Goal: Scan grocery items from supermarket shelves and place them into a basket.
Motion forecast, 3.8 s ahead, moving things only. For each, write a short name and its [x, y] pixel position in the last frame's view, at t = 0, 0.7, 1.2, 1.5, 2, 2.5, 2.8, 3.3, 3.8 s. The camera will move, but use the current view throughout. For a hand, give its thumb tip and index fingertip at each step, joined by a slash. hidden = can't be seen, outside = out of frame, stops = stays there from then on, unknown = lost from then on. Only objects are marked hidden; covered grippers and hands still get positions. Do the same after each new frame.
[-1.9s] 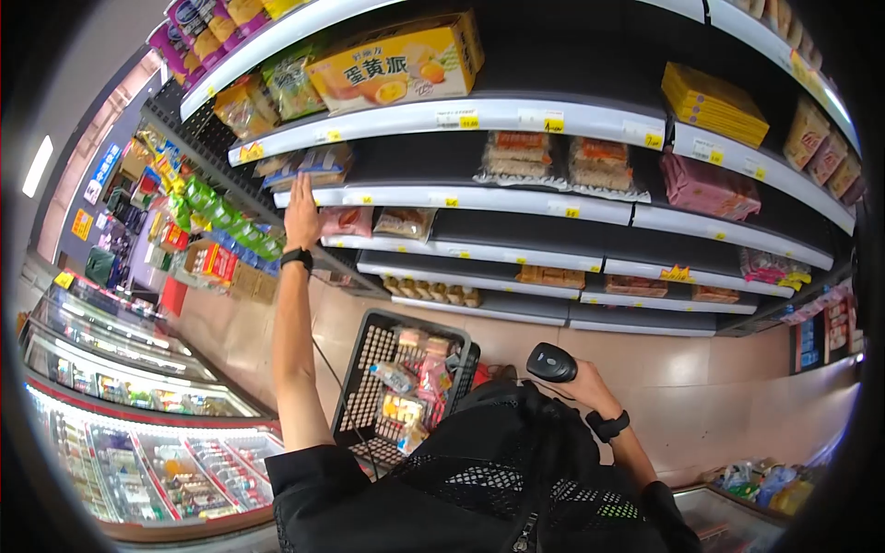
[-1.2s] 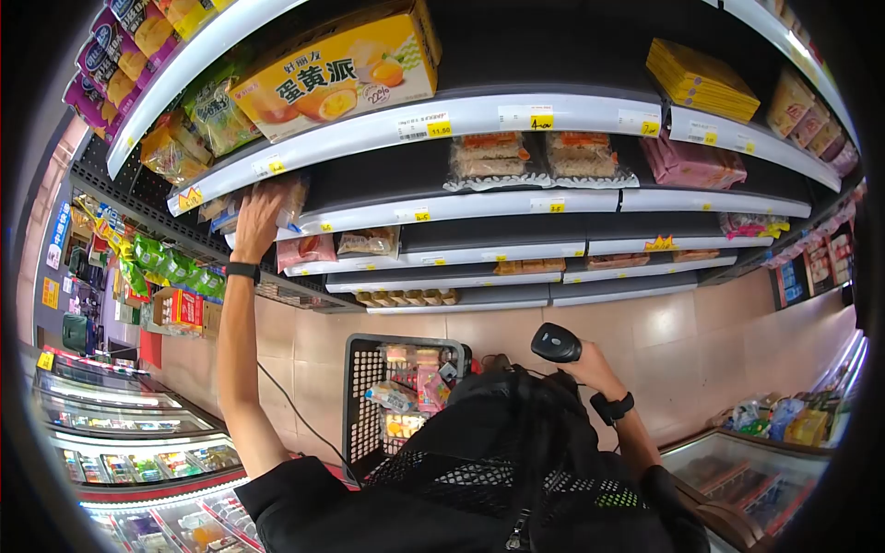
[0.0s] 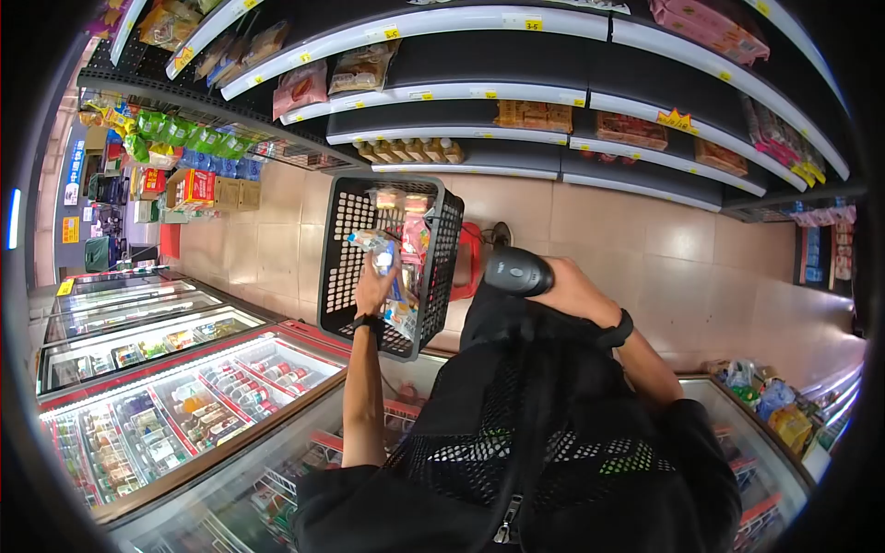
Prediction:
black barcode scanner: [519, 272] [548, 283] [531, 247] [503, 214] [459, 158] [457, 145] [471, 155] [489, 220] [422, 234]
blue-edged clear cake packet: [265, 43] [265, 43] [265, 43] [265, 43] [282, 39] [295, 40] [370, 136] [426, 238] [374, 263]
left hand: [400, 267]/[369, 250] [428, 283]/[421, 271] [299, 150]/[289, 146] [265, 71]/[252, 57] [283, 40]/[281, 15] [283, 54]/[295, 34] [366, 139]/[352, 126] [381, 227]/[418, 205] [349, 249]/[376, 244]
right hand: [524, 295]/[518, 265] [551, 310]/[548, 277] [536, 274]/[533, 244] [504, 242]/[503, 210] [452, 182]/[460, 159] [459, 168]/[456, 141] [479, 177]/[468, 144] [507, 238]/[480, 209] [436, 251]/[420, 232]

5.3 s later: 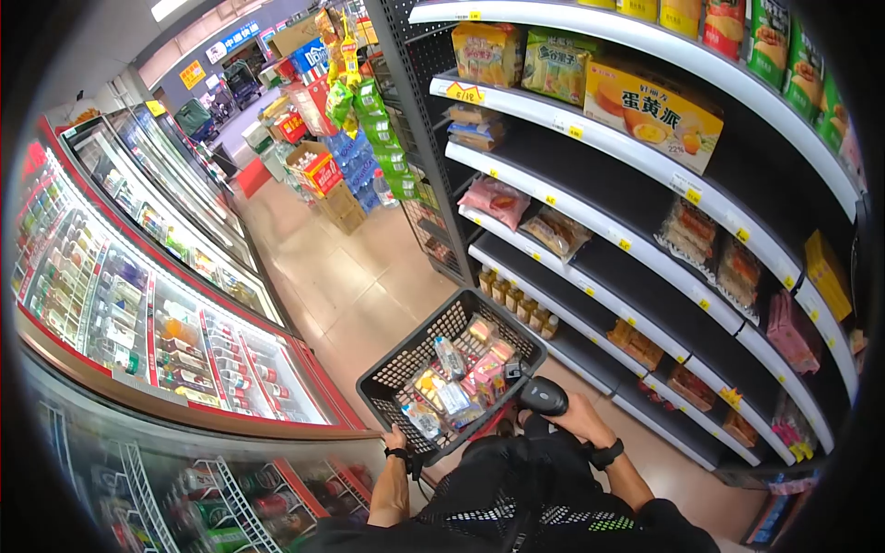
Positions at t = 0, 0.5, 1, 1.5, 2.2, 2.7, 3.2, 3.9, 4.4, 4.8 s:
black barcode scanner: [542, 397] [566, 391] [558, 323] [577, 304] [563, 298] [557, 299] [515, 276] [498, 308] [525, 316] [561, 301]
dark gray shopping basket: [451, 376] [434, 362] [435, 352] stops
blue-edged clear cake packet: [472, 115] [472, 115] [472, 115] [472, 115] [464, 119] [446, 136] [439, 262] [449, 314] [453, 343] hidden
left hand: [394, 420]/[393, 429] [381, 407]/[380, 416] [447, 183]/[437, 171] [485, 136]/[477, 120] [475, 132]/[474, 126] [449, 146]/[452, 135] [408, 249]/[419, 253] [424, 308]/[428, 306] [445, 341]/[444, 340] [459, 161]/[444, 156]
right hand: [543, 416]/[544, 398] [568, 409]/[569, 390] [562, 336]/[558, 322] [581, 320]/[578, 302] [570, 310]/[563, 296] [566, 310]/[561, 297] [525, 286]/[512, 269] [507, 311]/[499, 301] [535, 326]/[527, 313] [565, 308]/[560, 301]

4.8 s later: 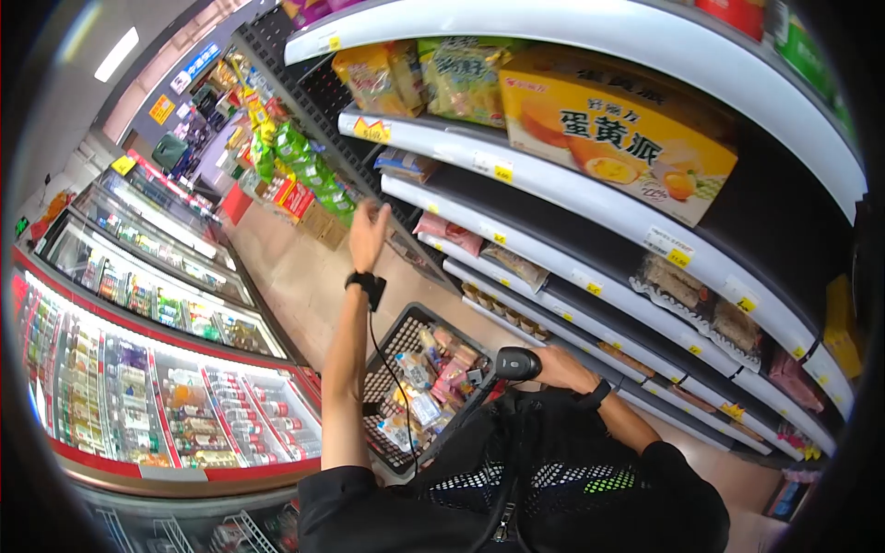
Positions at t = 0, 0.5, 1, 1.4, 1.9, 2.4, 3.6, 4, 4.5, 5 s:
black barcode scanner: [517, 364] [556, 353] [535, 349] [430, 379] [399, 397] [485, 365] [540, 361] [485, 384] [451, 434] [508, 449]
blue-edged clear cake packet: [404, 165] [393, 168] [380, 248] [384, 370] [386, 394] [417, 378] hidden hidden hidden [440, 406]
blue-edged clear cake packet: hidden hidden [412, 163] [412, 163] [412, 163] [412, 163] [455, 196] [425, 340] [411, 414] [389, 406]
left hand: [387, 208]/[373, 201] [414, 169]/[390, 148] [367, 255]/[375, 242] [353, 378]/[390, 364] [359, 400]/[390, 393] [415, 369]/[410, 372] [462, 201]/[451, 177] [393, 336]/[439, 335] [378, 417]/[417, 406] [384, 414]/[365, 409]
right hand: [520, 374]/[517, 362] [557, 365]/[557, 342] [539, 360]/[537, 345] [444, 383]/[436, 372] [409, 399]/[398, 388] [493, 377]/[490, 363] [544, 374]/[545, 360] [492, 398]/[488, 376] [455, 447]/[462, 439] [509, 463]/[514, 453]

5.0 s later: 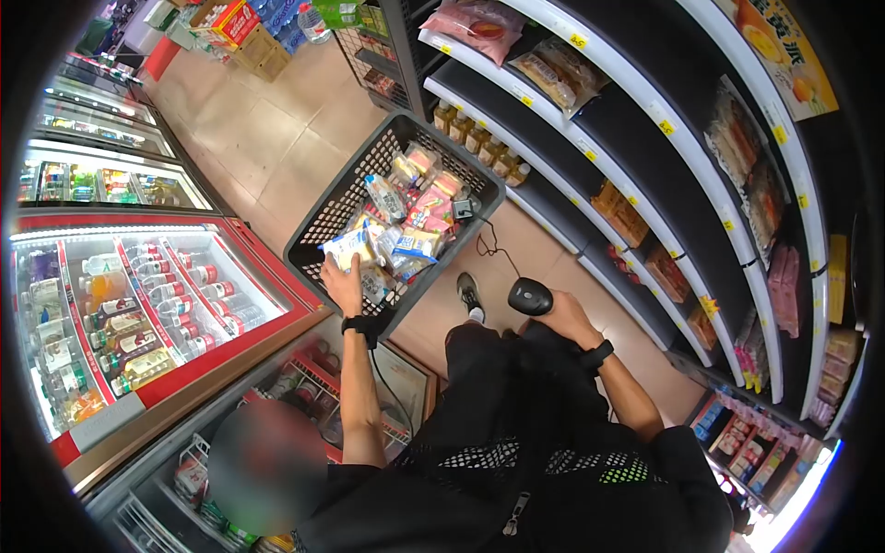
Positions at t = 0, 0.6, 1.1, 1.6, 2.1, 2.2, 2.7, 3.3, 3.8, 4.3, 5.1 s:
black barcode scanner: [530, 297] [518, 306] [525, 304] [570, 324] [546, 322] [532, 323] [535, 266] [529, 193] [505, 205] [495, 199] [454, 203]
left hand: [356, 255]/[328, 251] [426, 291]/[424, 274] [435, 269]/[420, 259] [393, 206]/[382, 213] [394, 205]/[383, 207] [407, 196]/[394, 194] [522, 149]/[512, 136] [540, 233]/[524, 207] [509, 226]/[498, 206] [498, 220]/[487, 204] [458, 228]/[448, 213]
right hand: [533, 314]/[535, 302] [524, 327]/[524, 305] [532, 324]/[529, 307] [567, 342]/[572, 320] [548, 341]/[550, 316] [536, 340]/[537, 317] [527, 280]/[531, 264] [542, 199]/[537, 172] [554, 95]/[563, 66] [583, 53]/[594, 43] [508, 19]/[505, 6]

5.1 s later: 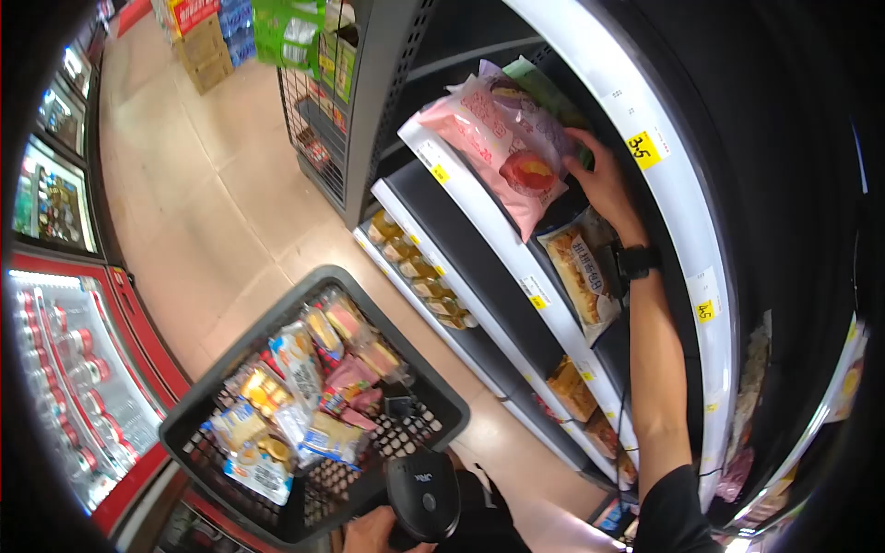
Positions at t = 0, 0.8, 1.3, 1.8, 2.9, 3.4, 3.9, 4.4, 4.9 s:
black barcode scanner: [422, 495] [381, 494] [358, 498] [354, 497] [465, 503] [494, 447] [455, 460] [427, 462] [418, 493]
white and blue bag of mini buns: [296, 362] [296, 362] [296, 362] [296, 362] [296, 362] [296, 362] [296, 362] [308, 363] [343, 439]
left hand: [433, 542]/[414, 512] [403, 541]/[379, 517] [385, 542]/[362, 520] [382, 543]/[359, 519] [447, 547]/[433, 514] [334, 456]/[344, 414] [340, 466]/[349, 426] [297, 381]/[316, 367] [341, 464]/[357, 446]
right hand: [564, 160]/[565, 132] [577, 130]/[577, 121] [581, 139]/[586, 125] [587, 134]/[588, 121] outside/[460, 504] [471, 479]/[467, 470] [449, 490]/[450, 467] [430, 488]/[431, 460] [422, 512]/[421, 480]

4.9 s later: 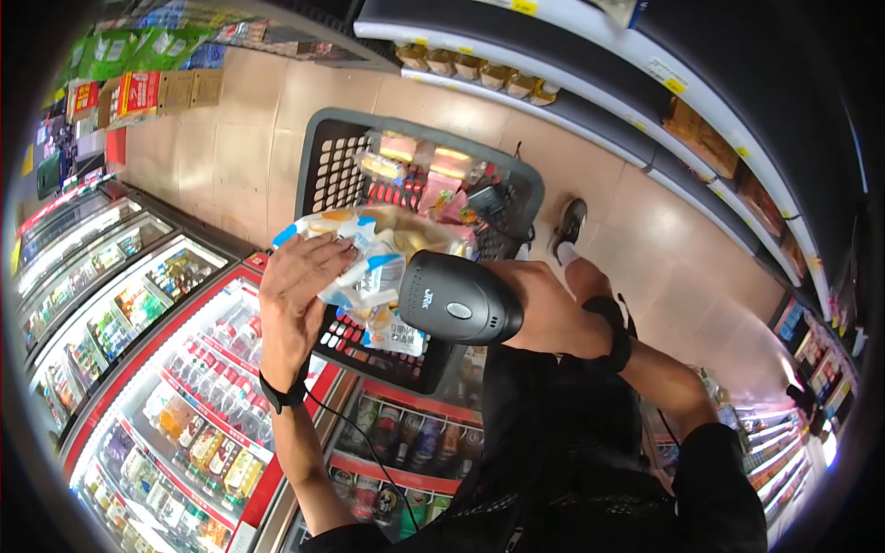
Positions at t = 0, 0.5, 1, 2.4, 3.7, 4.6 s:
black barcode scanner: [459, 299] [633, 361] [692, 397] [684, 377] [457, 404] [633, 398]
white and blue bag of mini buns: [353, 256] [582, 247] [795, 127] [758, 53] stops
white and blue bag of mini buns: [391, 330] [391, 330] hidden hidden [391, 362] [785, 119]
left hand: [334, 281]/[348, 256] [522, 285]/[537, 259] [800, 120]/[814, 118] [761, 195]/[797, 169] [380, 413]/[376, 401] [802, 110]/[811, 111]
right hand: [471, 324]/[460, 279] [629, 375]/[638, 344] [686, 411]/[701, 394] [679, 389]/[689, 365] [478, 406]/[466, 387] [633, 412]/[637, 393]

